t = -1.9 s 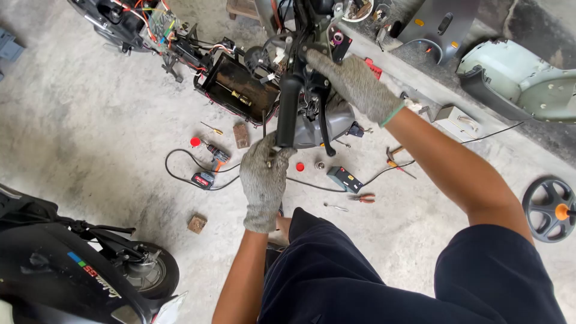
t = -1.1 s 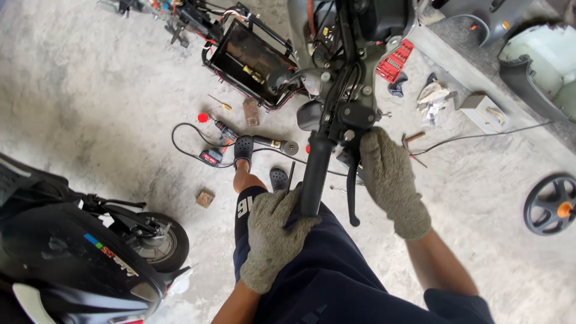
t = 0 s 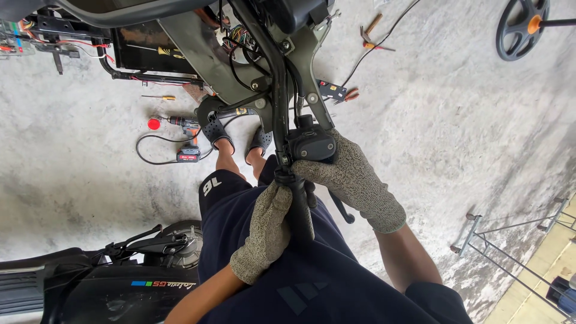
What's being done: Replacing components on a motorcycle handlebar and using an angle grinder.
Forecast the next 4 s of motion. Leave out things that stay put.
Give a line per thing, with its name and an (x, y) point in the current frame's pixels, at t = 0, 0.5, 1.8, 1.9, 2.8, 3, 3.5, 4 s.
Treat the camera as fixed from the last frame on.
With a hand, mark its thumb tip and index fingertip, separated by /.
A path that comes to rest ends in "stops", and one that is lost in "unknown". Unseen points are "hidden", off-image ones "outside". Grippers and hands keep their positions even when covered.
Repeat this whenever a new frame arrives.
scooter handlebar with black grip and brake lever: (283, 131) (283, 127) (285, 115) (285, 115) (286, 119) (289, 123) (297, 131) (299, 125)
left hand: (284, 189)/(307, 181) (285, 185)/(306, 181) (282, 168)/(306, 172) (285, 168)/(307, 172) (276, 177)/(285, 170) (269, 178)/(281, 173) (290, 190)/(298, 183) (291, 191)/(296, 181)
right hand: (298, 170)/(300, 151) (299, 166)/(301, 151) (297, 152)/(303, 138) (296, 152)/(303, 141) (282, 176)/(326, 113) (287, 178)/(330, 122) (295, 182)/(333, 127) (293, 178)/(334, 124)

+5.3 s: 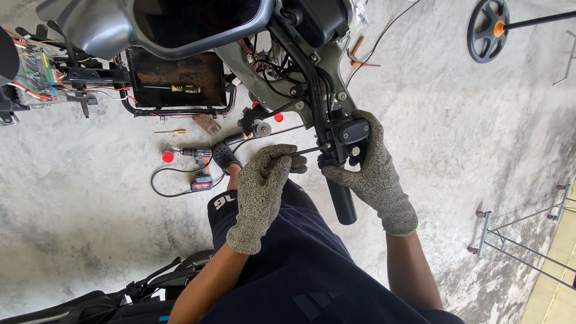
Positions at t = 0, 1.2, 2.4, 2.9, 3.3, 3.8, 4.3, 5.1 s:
black hex key: (304, 151) (316, 150) (316, 147) (317, 149) (316, 148) (305, 149) (317, 146) (327, 151)
scooter handlebar with black grip and brake lever: (320, 120) (321, 119) (318, 118) (319, 121) (319, 118) (319, 117) (331, 118) (338, 127)
left hand: (288, 162)/(294, 151) (304, 170)/(312, 169) (313, 155)/(309, 141) (309, 155)/(317, 153) (301, 167)/(303, 143) (299, 162)/(293, 147) (300, 165)/(314, 150) (299, 165)/(307, 147)
right hand: (321, 171)/(358, 112) (321, 169)/(360, 112) (319, 169)/(356, 114) (319, 172)/(356, 117) (319, 168)/(357, 112) (317, 168)/(359, 110) (325, 170)/(363, 111) (333, 179)/(374, 122)

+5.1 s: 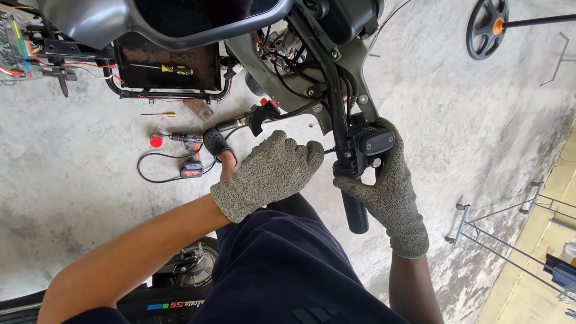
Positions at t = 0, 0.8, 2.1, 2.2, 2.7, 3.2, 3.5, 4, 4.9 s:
black hex key: (328, 151) (260, 167) (313, 125) (317, 122) (311, 114) (312, 112) (316, 113) (324, 119) (293, 123)
scooter handlebar with black grip and brake lever: (339, 126) (317, 111) (312, 93) (313, 89) (317, 88) (325, 85) (328, 86) (324, 86) (320, 87)
left hand: (298, 165)/(307, 147) (253, 182)/(251, 168) (308, 137)/(301, 125) (301, 139)/(308, 117) (288, 134)/(308, 107) (295, 124)/(309, 102) (300, 130)/(307, 114) (318, 129)/(318, 116) (284, 134)/(281, 110)
right hand: (334, 180)/(377, 122) (360, 197)/(339, 188) (347, 194)/(337, 184) (347, 200)/(346, 185) (389, 123)/(409, 70) (362, 118)/(354, 66) (353, 147)/(357, 69) (350, 143)/(354, 71) (351, 150)/(355, 77)

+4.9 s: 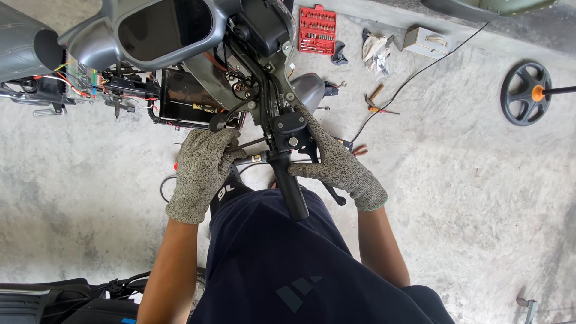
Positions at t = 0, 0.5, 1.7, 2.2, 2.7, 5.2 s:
black hex key: (247, 145) (249, 140) (255, 163) (263, 204) (215, 204) hidden
scooter handlebar with black grip and brake lever: (268, 117) (264, 117) (218, 155) (185, 73) stops
left hand: (238, 153)/(235, 133) (232, 140)/(244, 133) (244, 173)/(248, 167) (263, 215)/(259, 204) (208, 213)/(211, 203) unknown
right hand: (289, 172)/(301, 111) (288, 167)/(297, 111) (293, 139)/(287, 116) (310, 217)/(327, 184) (278, 302)/(320, 264) unknown

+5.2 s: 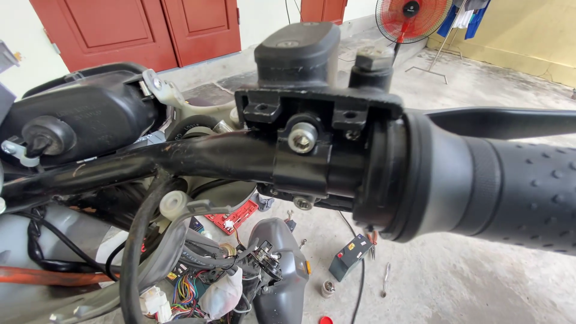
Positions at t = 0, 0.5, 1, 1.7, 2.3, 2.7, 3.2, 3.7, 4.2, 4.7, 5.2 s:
small silver socket bolt: (302, 139) (302, 139) (302, 139) hidden hidden hidden outside outside outside outside outside

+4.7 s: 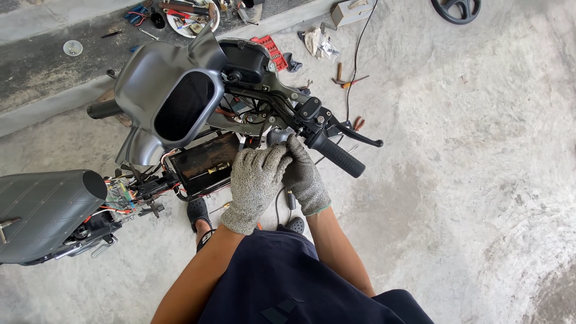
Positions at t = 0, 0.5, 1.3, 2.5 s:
black hex key: (293, 140) (298, 136) (265, 132) hidden
small silver socket bolt: (300, 130) (299, 130) (268, 164) (143, 162)
left hand: (287, 162)/(281, 148) (303, 139)/(291, 128) (270, 151)/(270, 149) (179, 235)/(186, 231)
right hand: (293, 139)/(283, 143) (295, 142)/(283, 140) (282, 162)/(273, 165) (128, 162)/(124, 154)

